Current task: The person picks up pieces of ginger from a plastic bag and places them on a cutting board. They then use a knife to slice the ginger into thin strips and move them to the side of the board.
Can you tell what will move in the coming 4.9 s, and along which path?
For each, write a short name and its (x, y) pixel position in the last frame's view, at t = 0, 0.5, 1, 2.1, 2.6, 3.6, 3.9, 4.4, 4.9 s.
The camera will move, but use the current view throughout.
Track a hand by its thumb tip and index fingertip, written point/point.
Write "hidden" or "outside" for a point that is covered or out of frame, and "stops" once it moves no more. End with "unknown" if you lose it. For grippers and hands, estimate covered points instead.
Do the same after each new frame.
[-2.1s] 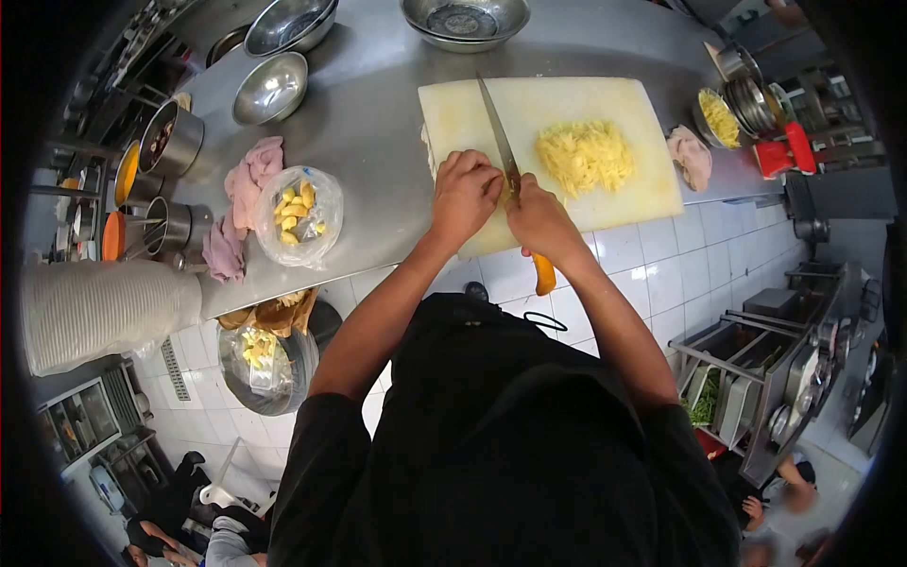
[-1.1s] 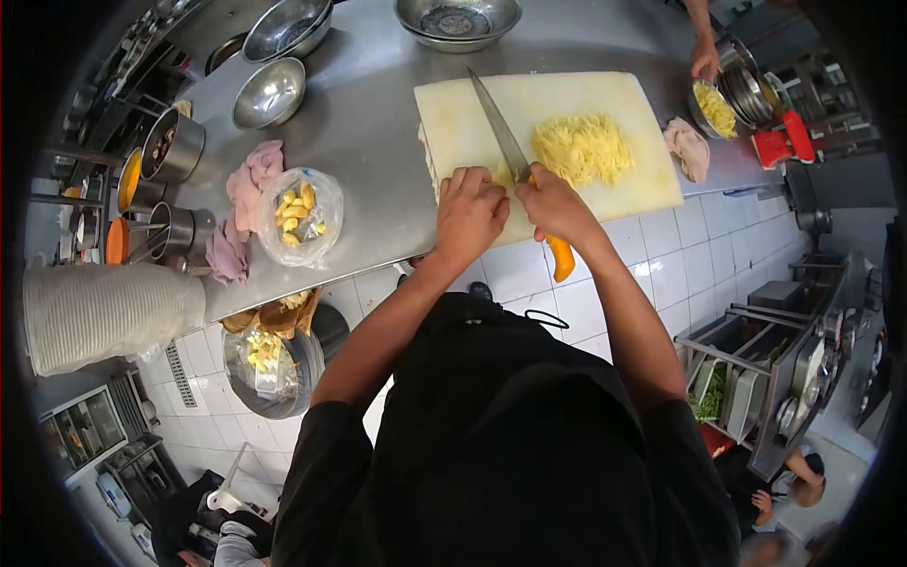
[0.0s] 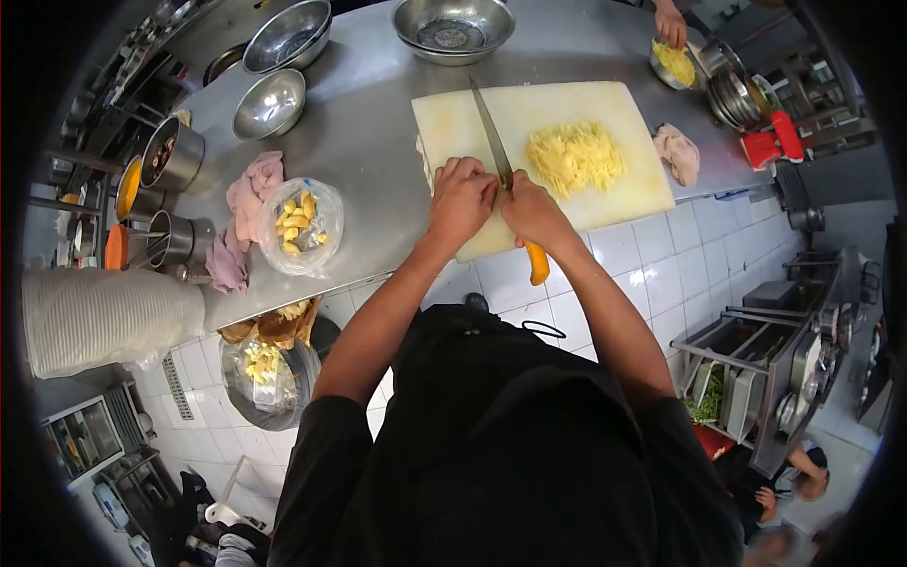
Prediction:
knife with orange handle: (506, 179) (509, 181) (516, 177) (506, 185) (510, 186) (514, 176) (524, 181) (537, 187) (517, 196)
left hand: (490, 188)/(493, 181) (492, 188)/(494, 182) (490, 186)/(492, 180) (490, 189)/(490, 184) (488, 188)/(489, 184) (493, 203)/(495, 192) (502, 202)/(500, 196) (495, 190)/(500, 184) (490, 192)/(489, 187)
right hand: (509, 194)/(512, 192) (509, 194)/(512, 191) (518, 194)/(523, 194) (508, 203)/(512, 198) (513, 201)/(517, 196) (518, 190)/(517, 186) (526, 193)/(525, 191) (537, 200)/(537, 197) (520, 210)/(523, 206)

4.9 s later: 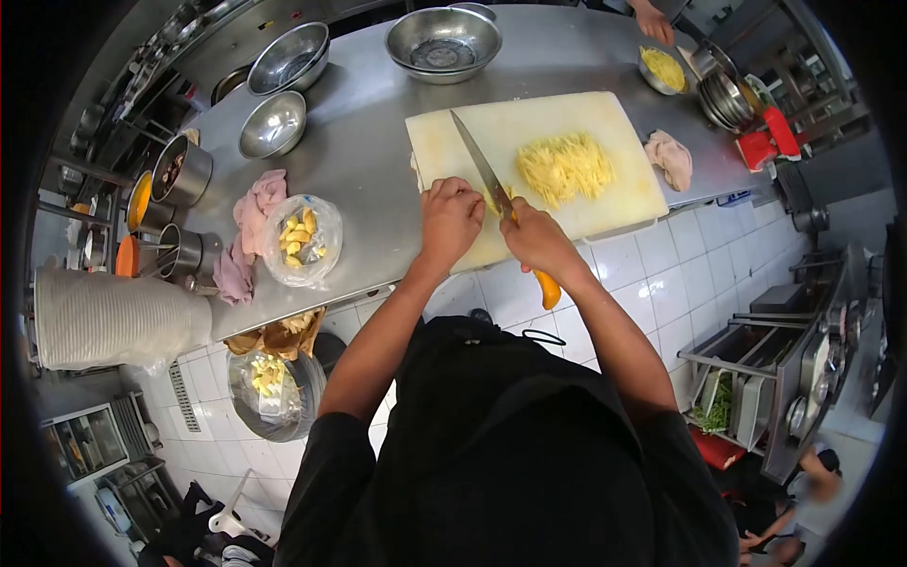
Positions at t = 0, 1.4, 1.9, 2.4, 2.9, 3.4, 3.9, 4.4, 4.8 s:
knife with orange handle: (505, 207) (494, 204) (512, 186) (489, 233) (548, 200) (568, 193) (604, 213) (614, 226) (585, 226)
small bunch of ginger slices: (493, 200) (504, 198) (501, 199) (501, 199) (528, 183) (538, 189) (550, 195) (550, 195) hidden
left hand: (480, 205)/(479, 200) (478, 198)/(478, 194) (472, 187)/(471, 183) (432, 173)/(429, 161) (446, 204)/(445, 195) (576, 198)/(574, 193) (558, 164)/(555, 156) (619, 182)/(615, 169) (597, 181)/(592, 173)
right hand: (507, 221)/(511, 217) (496, 222)/(503, 222) (511, 198)/(513, 199) (494, 247)/(498, 248) (549, 216)/(556, 207) (579, 236)/(586, 218) (614, 257)/(623, 242) (615, 268)/(626, 255) (593, 266)/(601, 256)

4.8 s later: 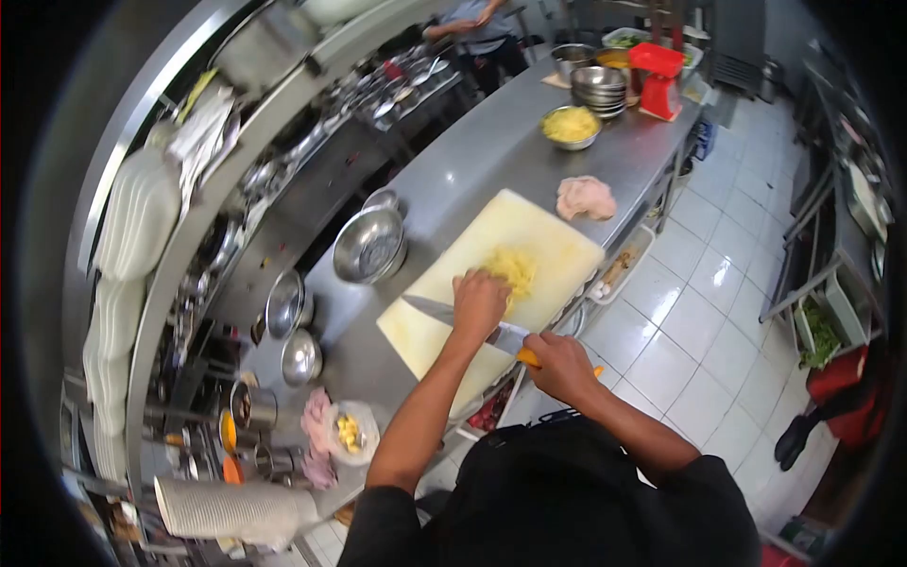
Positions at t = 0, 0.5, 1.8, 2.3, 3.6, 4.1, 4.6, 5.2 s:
knife with orange handle: (505, 337) (482, 364) (462, 370) (462, 375) (473, 371) stops
peeled ginger piece: hidden hidden hidden (340, 428) (447, 356) stops
left hand: (507, 289)/(502, 285) (455, 341)/(458, 322) (356, 424)/(353, 412) (346, 431)/(337, 421) (441, 360)/(440, 355) stops
right hand: (533, 361)/(532, 349) (500, 388)/(500, 373) (473, 390)/(481, 381) (461, 391)/(476, 381) (484, 386)/(487, 375) (482, 386)/(489, 375) stops

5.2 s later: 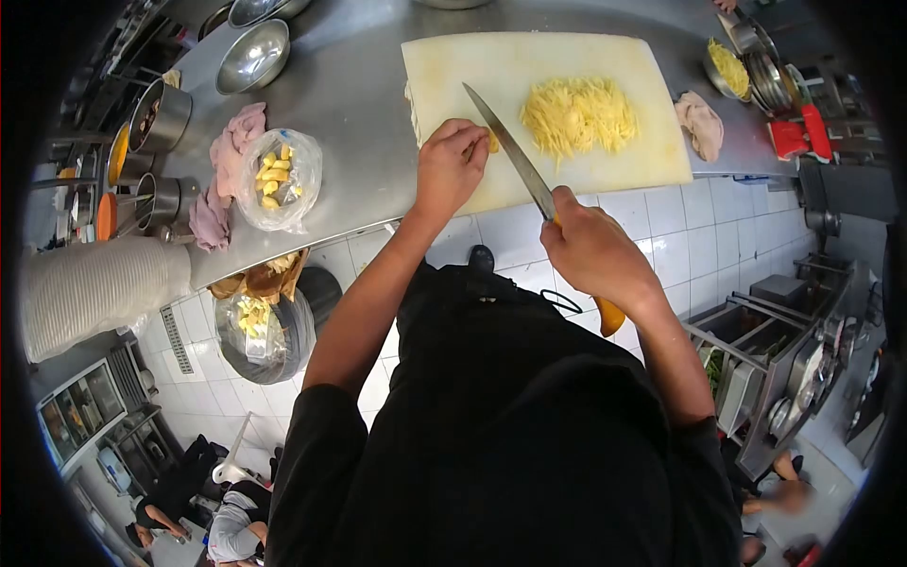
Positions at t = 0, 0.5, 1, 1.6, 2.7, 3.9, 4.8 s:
knife with orange handle: (547, 206) (503, 148) (518, 173) (516, 166) (505, 146) (515, 160) (512, 163)
right hand: (555, 228)/(563, 221) (507, 170)/(518, 164) (523, 196)/(532, 188) (519, 188)/(530, 187) (509, 165)/(515, 164) (519, 176)/(526, 173) (516, 186)/(527, 182)

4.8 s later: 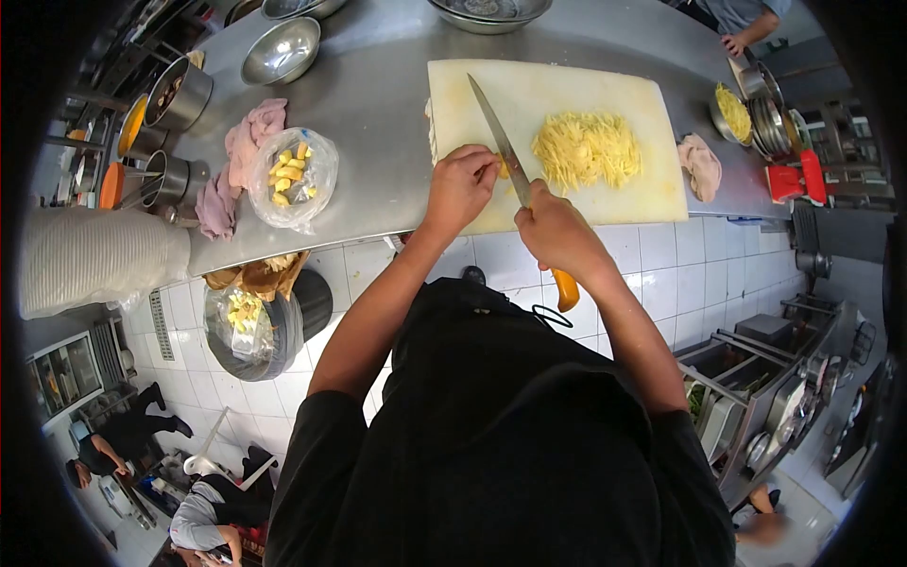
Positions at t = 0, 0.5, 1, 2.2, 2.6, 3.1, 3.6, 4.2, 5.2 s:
knife with orange handle: (523, 190) (527, 190) (512, 175) (512, 171) (522, 192) (507, 168) (520, 189) (515, 178) (515, 179)
right hand: (524, 212)/(534, 209) (529, 207)/(536, 206) (511, 197)/(521, 192) (513, 193)/(520, 189) (524, 210)/(529, 206) (505, 190)/(513, 184) (521, 208)/(528, 205) (516, 198)/(524, 192) (517, 197)/(522, 193)

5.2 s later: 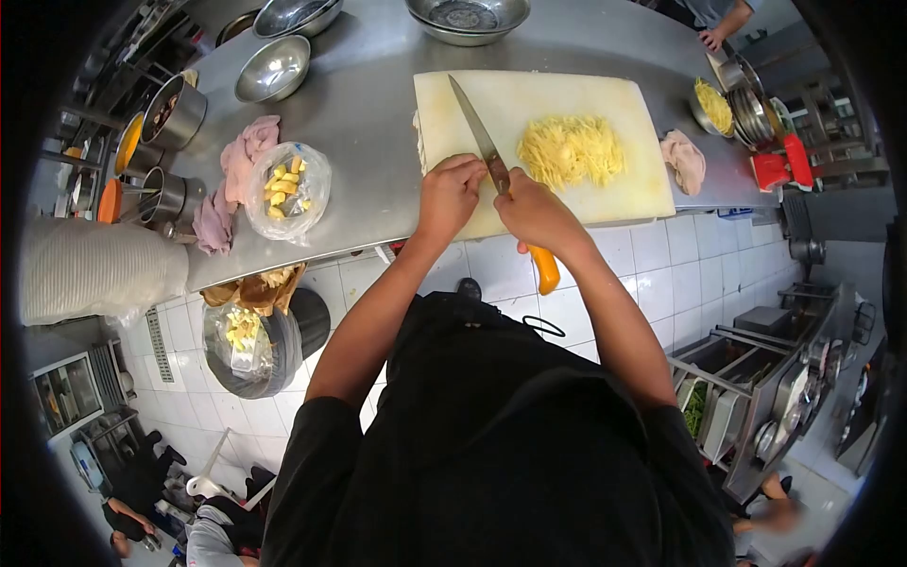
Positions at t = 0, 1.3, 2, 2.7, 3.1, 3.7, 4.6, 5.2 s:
knife with orange handle: (502, 181) (500, 187) (506, 181) (527, 170) (585, 152) (593, 196) (564, 228) (563, 232)
peeled ginger piece: (486, 176) (486, 173) (488, 174) (497, 170) (507, 174) (504, 176) (494, 171) (497, 169)
left hand: (480, 171)/(481, 165) (477, 169)/(479, 166) (477, 172)/(478, 164) (486, 175)/(480, 152) (515, 182)/(509, 160) (504, 174)/(499, 165) (485, 168)/(477, 165) (510, 200)/(503, 195)
right hand: (504, 198)/(509, 195) (499, 204)/(509, 203) (508, 197)/(513, 196) (527, 186)/(523, 185) (594, 192)/(593, 186) (597, 241)/(596, 232) (570, 263)/(572, 261) (569, 267)/(572, 267)

